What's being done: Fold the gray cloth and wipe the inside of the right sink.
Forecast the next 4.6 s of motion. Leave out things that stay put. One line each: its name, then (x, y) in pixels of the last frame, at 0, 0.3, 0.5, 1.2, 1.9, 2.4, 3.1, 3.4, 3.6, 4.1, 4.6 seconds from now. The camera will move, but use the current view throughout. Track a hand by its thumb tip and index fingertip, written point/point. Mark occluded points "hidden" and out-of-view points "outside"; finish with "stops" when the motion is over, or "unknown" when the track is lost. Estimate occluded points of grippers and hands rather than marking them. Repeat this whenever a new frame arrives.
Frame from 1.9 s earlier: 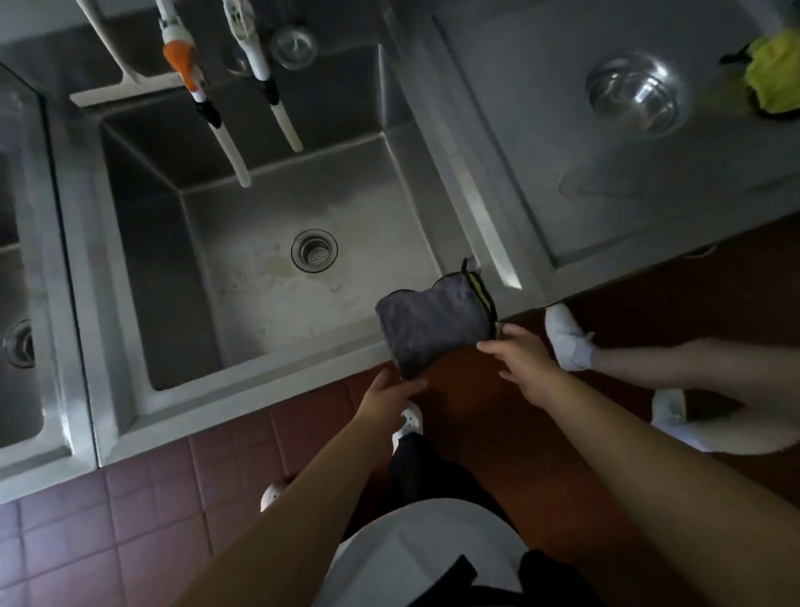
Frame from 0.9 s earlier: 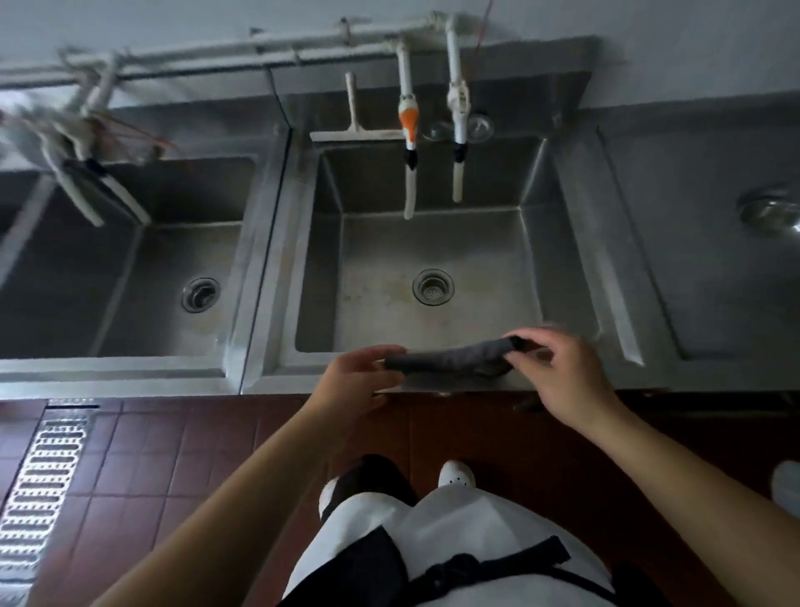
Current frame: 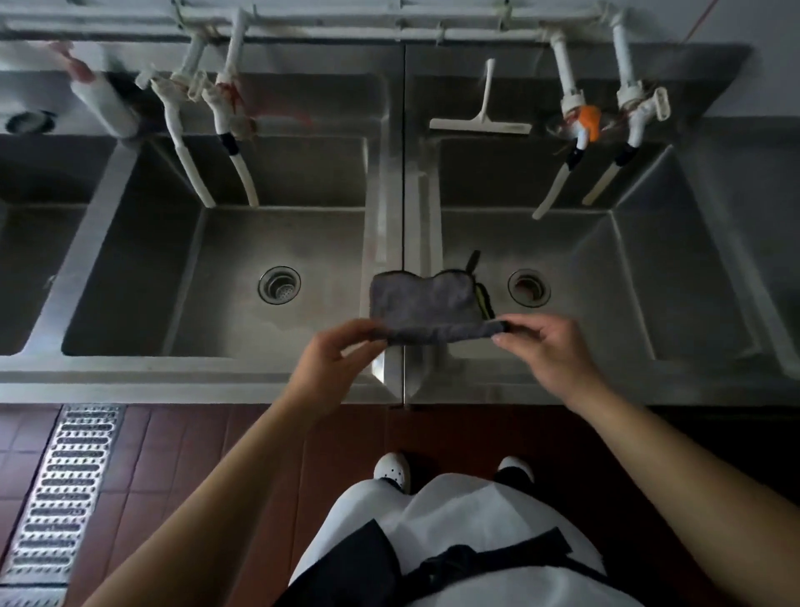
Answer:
gray cloth with yellow trim: (429, 307) (418, 380) (421, 375) (417, 369) (415, 369) (453, 389) (547, 350) (547, 295) (520, 283) (512, 212) (460, 235)
left hand: (383, 343)/(392, 329) (371, 413)/(380, 402) (374, 370)/(380, 362) (421, 415)/(402, 346) (382, 404)/(400, 362) (411, 390)/(424, 366) (518, 318)/(531, 297) (480, 266)/(470, 250) (456, 264)/(434, 231) (446, 251)/(423, 228) (441, 261)/(421, 234)
right hand: (493, 335)/(486, 319) (476, 419)/(476, 402) (471, 374)/(470, 366) (415, 409)/(438, 347) (432, 389)/(423, 365) (477, 385)/(460, 378) (541, 351)/(531, 339) (539, 285)/(535, 278) (516, 273)/(512, 268) (502, 208)/(504, 196) (445, 253)/(439, 238)

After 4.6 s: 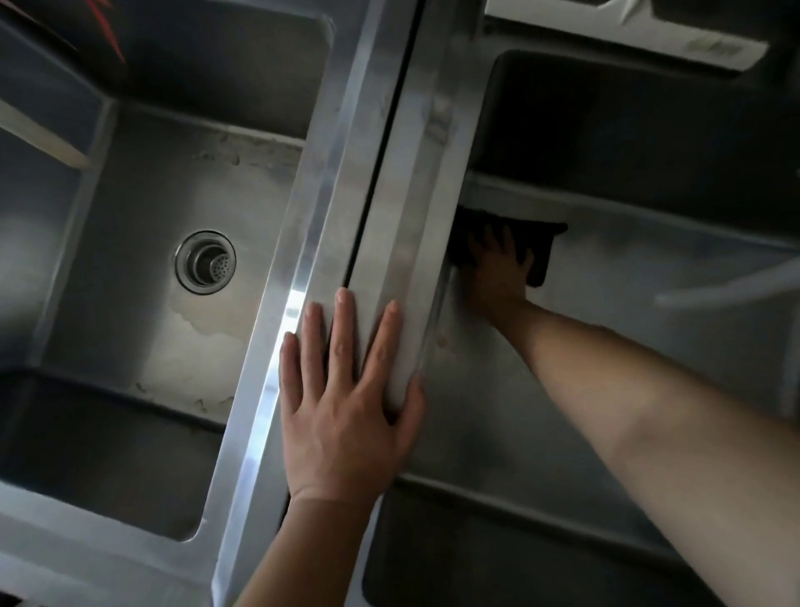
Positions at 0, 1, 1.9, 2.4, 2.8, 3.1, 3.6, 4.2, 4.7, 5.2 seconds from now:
gray cloth with yellow trim: (502, 243) (477, 435) (475, 331) (462, 431) (470, 436) (463, 415) (497, 280) (518, 344) (535, 286) (585, 271)
left hand: (410, 378)/(384, 308) (414, 376)/(385, 303) (413, 377)/(385, 306) (414, 383)/(390, 310) (537, 476)/(513, 427) (502, 437)/(475, 394) (549, 298)/(520, 267) (544, 400)/(549, 349) (554, 327)/(566, 289) (604, 313)/(618, 282)
right hand: (468, 269)/(467, 236) (478, 402)/(469, 398) (460, 390)/(436, 353) (470, 465)/(471, 413) (594, 485)/(644, 437) (603, 438)/(676, 398) (597, 433)/(668, 386) stops

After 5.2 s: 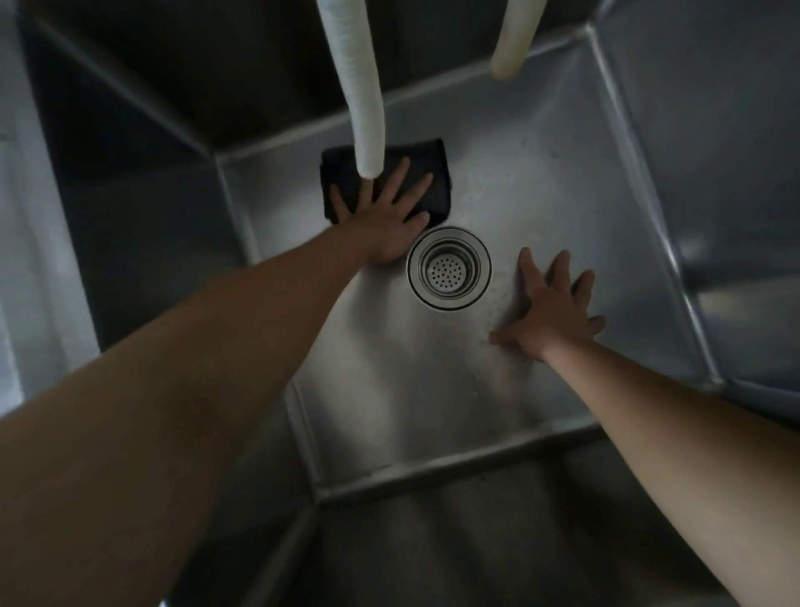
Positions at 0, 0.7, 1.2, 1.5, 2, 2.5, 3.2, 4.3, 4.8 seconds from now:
gray cloth with yellow trim: (386, 184) (395, 424) (412, 431) (436, 400) (462, 350) (321, 317) (522, 361) (461, 406) (481, 446)
left hand: (428, 213)/(427, 175) (452, 474)/(426, 425) (381, 478)/(430, 454) (434, 461)/(464, 406) (487, 406)/(502, 351) (377, 336)/(315, 291) (527, 413)/(561, 359) (442, 432)/(466, 373) (471, 548)/(425, 511)
right hand: (491, 338)/(526, 249) (478, 511)/(501, 483) (582, 502)/(602, 466) (586, 498)/(602, 454) (595, 506)/(606, 464) (597, 507)/(606, 458) (596, 510)/(602, 448) (609, 514)/(608, 466) (540, 514)/(515, 431)

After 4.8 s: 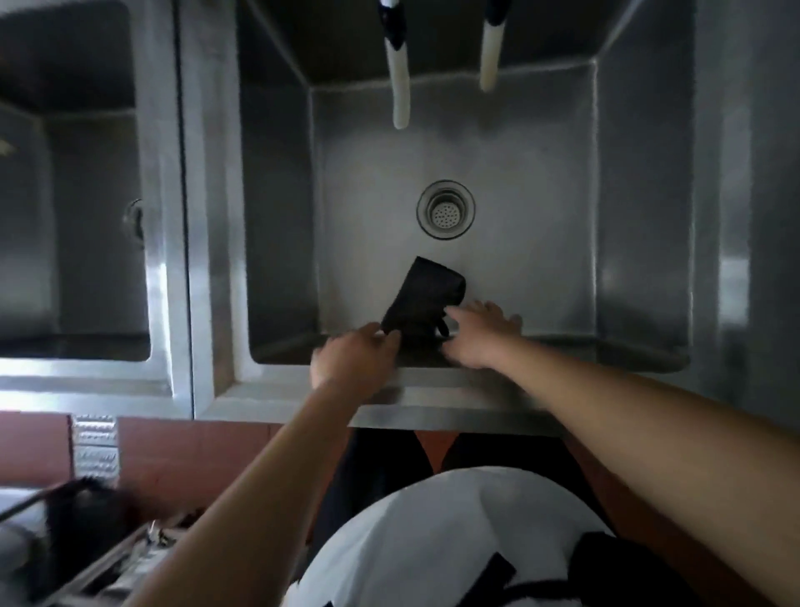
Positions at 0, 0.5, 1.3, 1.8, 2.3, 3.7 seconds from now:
gray cloth with yellow trim: (422, 304) (423, 302) (556, 265) (564, 275) (559, 147) (403, 135)
left hand: (396, 332)/(381, 326) (394, 332)/(377, 312) (406, 344)/(386, 327) (422, 250)/(386, 230) (418, 252)/(384, 231) (391, 243)/(354, 219)
right hand: (440, 341)/(446, 307) (418, 330)/(395, 315) (522, 272)/(551, 259) (538, 254)/(585, 289) (516, 162)/(547, 131) (390, 159)/(394, 123)

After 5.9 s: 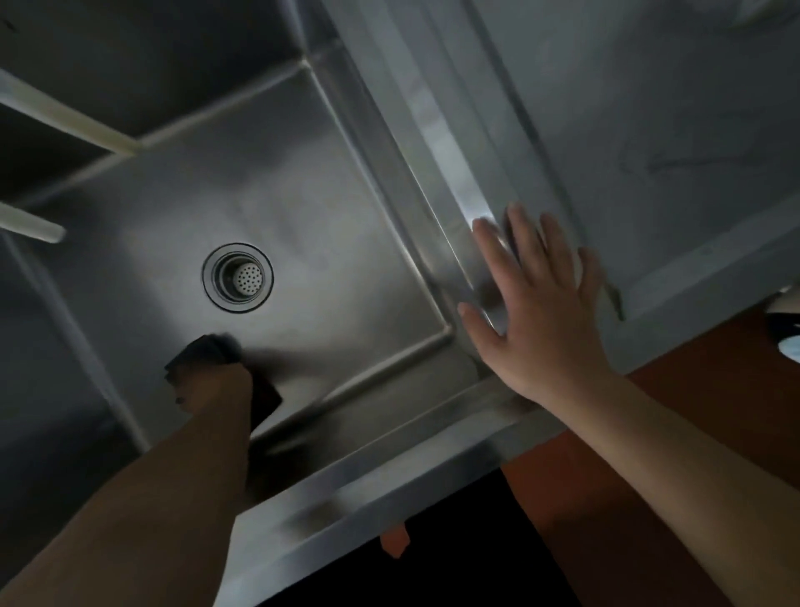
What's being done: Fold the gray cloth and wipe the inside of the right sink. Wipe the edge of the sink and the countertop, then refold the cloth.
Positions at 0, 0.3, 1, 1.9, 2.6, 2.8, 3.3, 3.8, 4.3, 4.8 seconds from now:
gray cloth with yellow trim: hidden (250, 356) (354, 304) (422, 318) (399, 355) (404, 364) (450, 413) (345, 451) (173, 563) outside
right hand: (466, 303)/(486, 220) (471, 303)/(488, 223) (476, 305)/(486, 221) (483, 287)/(489, 236) (478, 418)/(496, 350) (480, 421)/(494, 353) (416, 358)/(403, 332) (371, 451)/(347, 416) (171, 578)/(128, 548) outside

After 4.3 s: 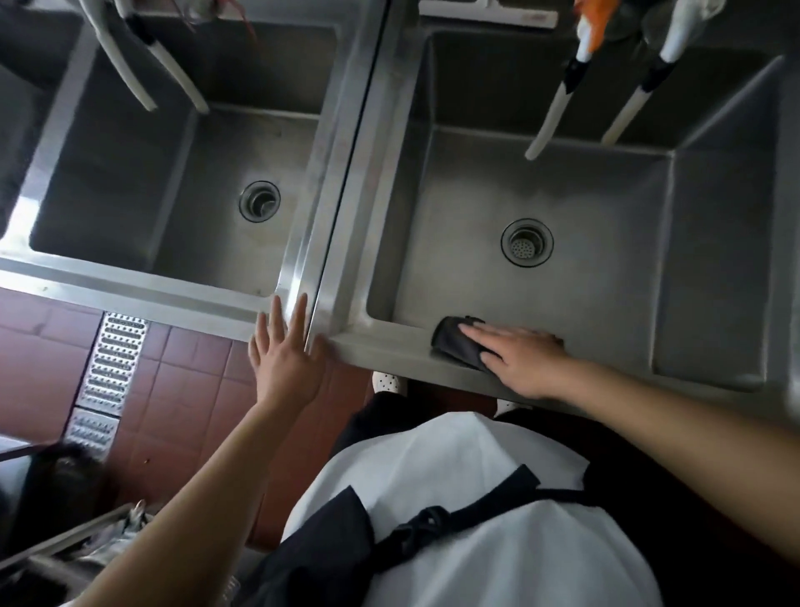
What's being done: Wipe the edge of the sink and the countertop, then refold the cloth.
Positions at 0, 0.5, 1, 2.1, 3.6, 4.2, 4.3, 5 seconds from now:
gray cloth with yellow trim: (481, 345) (417, 335) (707, 416) (781, 135) (346, 240) (374, 121) (381, 74) (361, 160)
left hand: (320, 334)/(303, 295) (334, 328)/(340, 289) (467, 358)/(486, 313) (487, 305)/(468, 278) (298, 263)/(285, 238) (316, 250)/(305, 213) (319, 243)/(309, 210) (312, 252)/(312, 217)
right hand: (480, 350)/(460, 321) (390, 364)/(389, 324) (663, 403)/(658, 413) (731, 154)/(780, 95) (342, 274)/(358, 223) (359, 155)/(371, 123) (371, 105)/(383, 74) (349, 197)/(357, 164)

